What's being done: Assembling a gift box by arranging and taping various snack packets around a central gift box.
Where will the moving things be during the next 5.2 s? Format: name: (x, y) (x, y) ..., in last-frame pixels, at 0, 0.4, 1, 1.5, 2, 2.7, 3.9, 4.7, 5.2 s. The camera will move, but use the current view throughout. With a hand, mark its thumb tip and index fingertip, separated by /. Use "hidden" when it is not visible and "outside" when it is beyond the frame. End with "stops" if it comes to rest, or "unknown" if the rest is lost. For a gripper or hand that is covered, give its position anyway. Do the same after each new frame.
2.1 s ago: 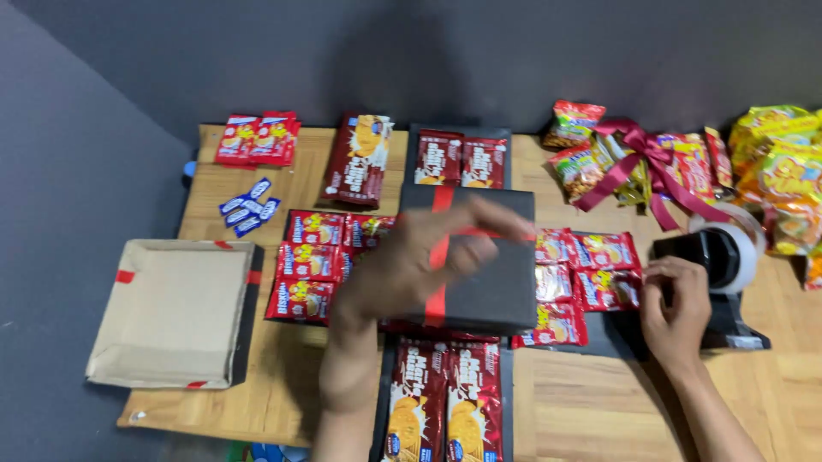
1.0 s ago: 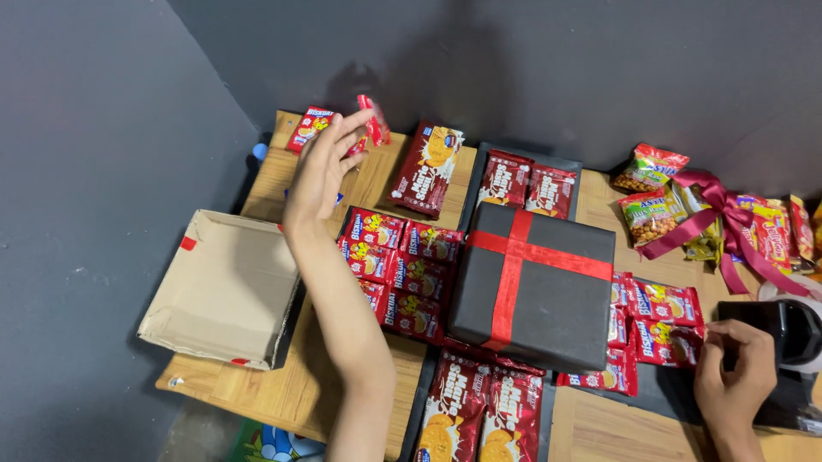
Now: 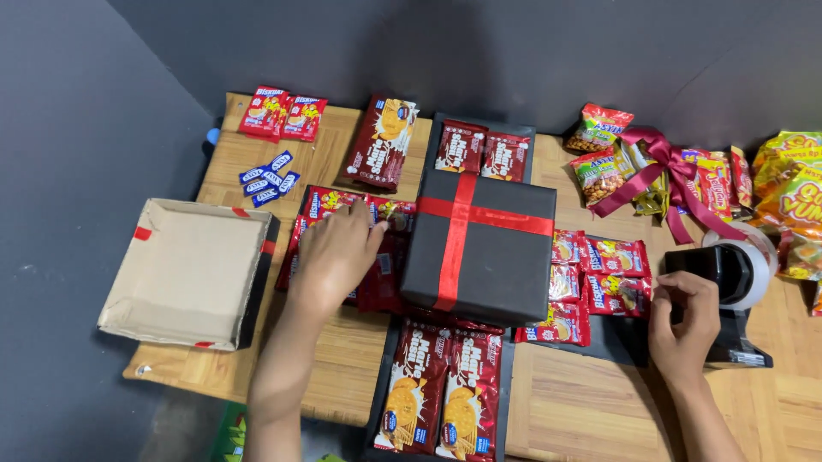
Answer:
red Biskuat snack packet: hidden hidden (611, 371) (660, 305) (658, 317) (660, 322) (660, 323) (654, 318) (645, 319)
left hand: (377, 223)/(358, 227) (358, 294)/(362, 225) (569, 378)/(607, 359) (633, 329)/(634, 278) (613, 326)/(630, 295) (611, 324)/(624, 308) stops
right hand: (662, 295)/(669, 280) (662, 293)/(667, 279) (686, 305)/(625, 318) (683, 305)/(677, 287) (674, 327)/(679, 302) (705, 341)/(706, 327) (775, 362)/(770, 363) (667, 319)/(668, 314) (649, 309)/(649, 305)

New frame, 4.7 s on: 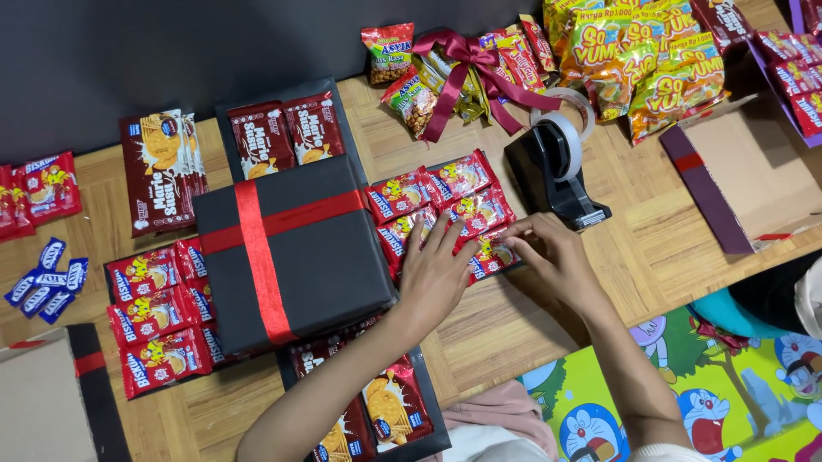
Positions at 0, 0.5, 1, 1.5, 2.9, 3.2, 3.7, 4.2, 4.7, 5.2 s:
left hand: (470, 266)/(474, 245) (470, 266)/(473, 245) (469, 265)/(474, 245) (467, 267)/(473, 246) (466, 267)/(473, 244) (466, 267)/(474, 244) (467, 269)/(483, 239) (467, 266)/(481, 234) (465, 271)/(476, 223) (466, 268)/(474, 221)
right hand: (505, 243)/(505, 237) (491, 239)/(490, 235) (484, 243)/(487, 235) (484, 239)/(485, 207) (492, 243)/(489, 237) (502, 241)/(491, 241) (537, 241)/(515, 239) (589, 196)/(590, 203) (601, 204)/(604, 220) (607, 222)/(611, 245)

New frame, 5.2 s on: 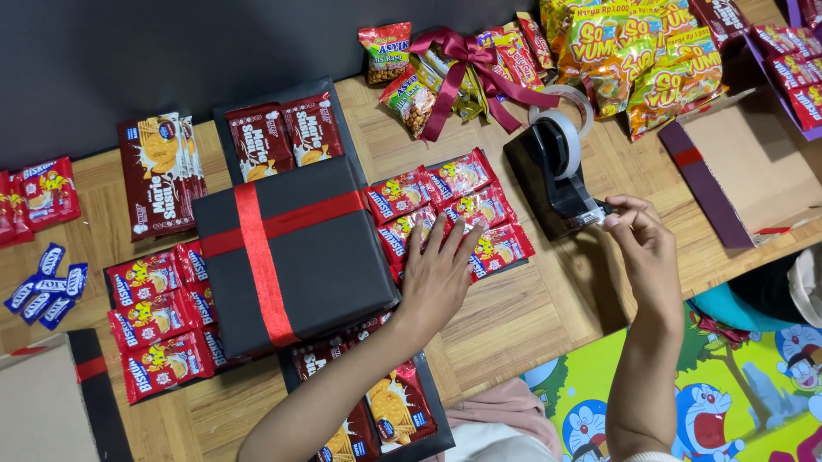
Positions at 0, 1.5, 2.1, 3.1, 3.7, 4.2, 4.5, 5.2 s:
left hand: (467, 267)/(474, 220) (475, 266)/(480, 228) (473, 266)/(483, 233) (476, 268)/(484, 255) (475, 268)/(483, 253) (485, 270)/(503, 255) (490, 271)/(505, 263) (487, 270)/(504, 261)
right hand: (608, 220)/(612, 243) (512, 272)/(526, 228) (503, 267)/(498, 256) (509, 270)/(508, 260) (513, 263)/(531, 241) (516, 267)/(526, 237) (503, 272)/(527, 228) (501, 267)/(530, 231)

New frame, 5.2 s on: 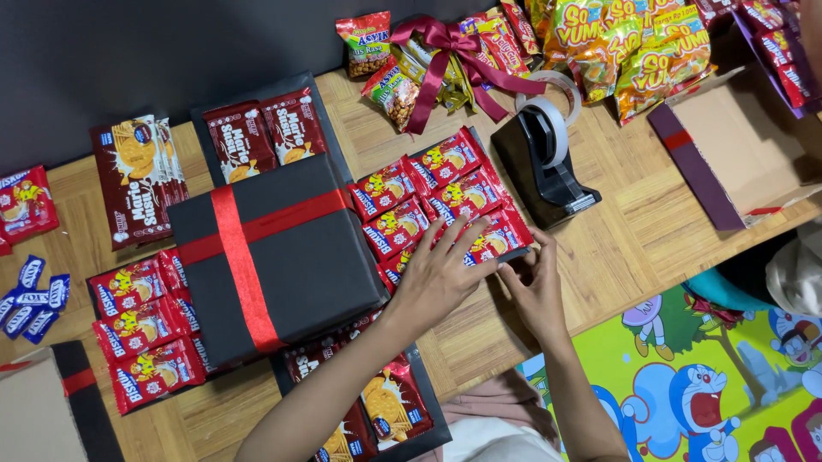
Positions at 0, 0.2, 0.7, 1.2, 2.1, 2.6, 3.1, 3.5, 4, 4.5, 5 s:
red Biskuat snack packet: (497, 236) (499, 238) (465, 272) stops
left hand: (481, 266)/(498, 257) (482, 268)/(499, 259) (517, 356)/(519, 335) (184, 282)/(186, 250) (199, 295)/(161, 267) (206, 208)/(127, 171) (203, 201)/(143, 164) (192, 176)/(125, 159) (234, 202)/(251, 189) (227, 228)/(242, 244) (233, 223)/(251, 223)
right hand: (496, 263)/(524, 225) (499, 262)/(527, 225) (530, 261)/(524, 225) (401, 237)/(389, 197) (414, 219)/(413, 175) (384, 209)/(372, 175) (384, 213)/(368, 191) (383, 213)/(368, 191) (354, 210)/(343, 167) (360, 217)/(359, 205) (355, 205)/(358, 196)

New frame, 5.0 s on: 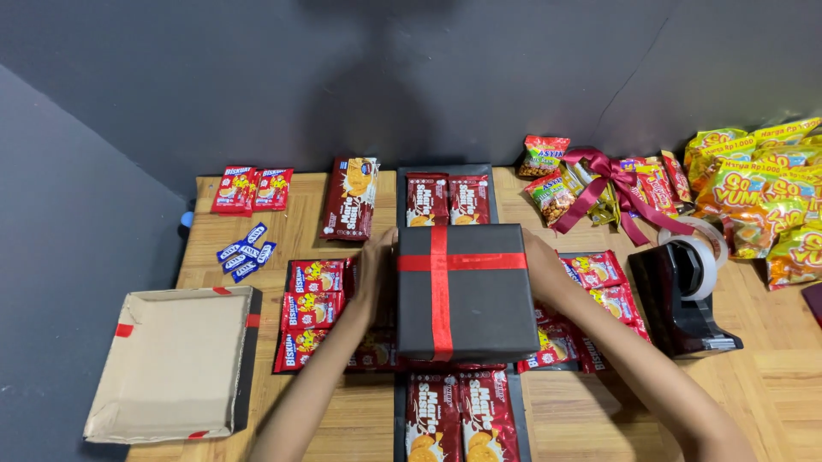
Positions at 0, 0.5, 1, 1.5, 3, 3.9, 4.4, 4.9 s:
black gift box flap with Marie Susu packets: (446, 198) (446, 198) (446, 198) (446, 198) (446, 198) (446, 198) (441, 187) (444, 179)
left hand: (400, 234)/(408, 240) (417, 215)/(405, 189) (417, 212)/(403, 187) (419, 210)/(402, 187) (415, 209)/(405, 179) (411, 207)/(401, 179) (400, 204)/(383, 173) (388, 198)/(378, 170)
right hand: (499, 253)/(501, 247) (476, 213)/(485, 187) (477, 208)/(486, 184) (477, 206)/(484, 186) (478, 203)/(485, 184) (480, 204)/(485, 184) (487, 198)/(488, 191) (514, 180)/(518, 174)

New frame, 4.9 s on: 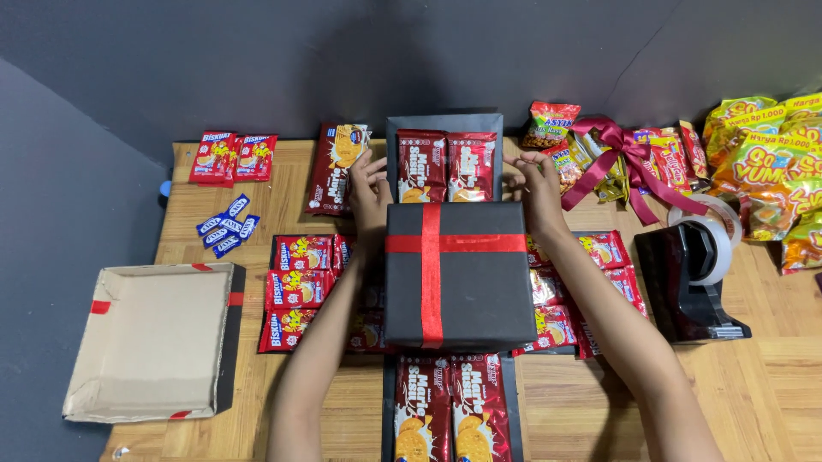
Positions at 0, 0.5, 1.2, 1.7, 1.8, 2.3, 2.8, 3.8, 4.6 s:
black gift box flap with Marie Susu packets: (444, 160) (450, 164) (455, 187) (451, 173) (449, 169) (447, 163) stops
left hand: (383, 180)/(372, 148) (376, 170)/(385, 154) (373, 192)/(378, 196) (383, 184)/(386, 184) (386, 178)/(392, 171) (391, 178)/(390, 157) (394, 178)/(395, 156) (388, 172)/(395, 161) (397, 170)/(396, 161)
right hand: (520, 163)/(525, 155) (543, 156)/(541, 150) (550, 161)/(534, 169) (532, 156)/(517, 174) (531, 156)/(515, 172) (515, 169)/(520, 152) (505, 168)/(506, 156) (505, 168)/(512, 167) (511, 164)/(523, 154)

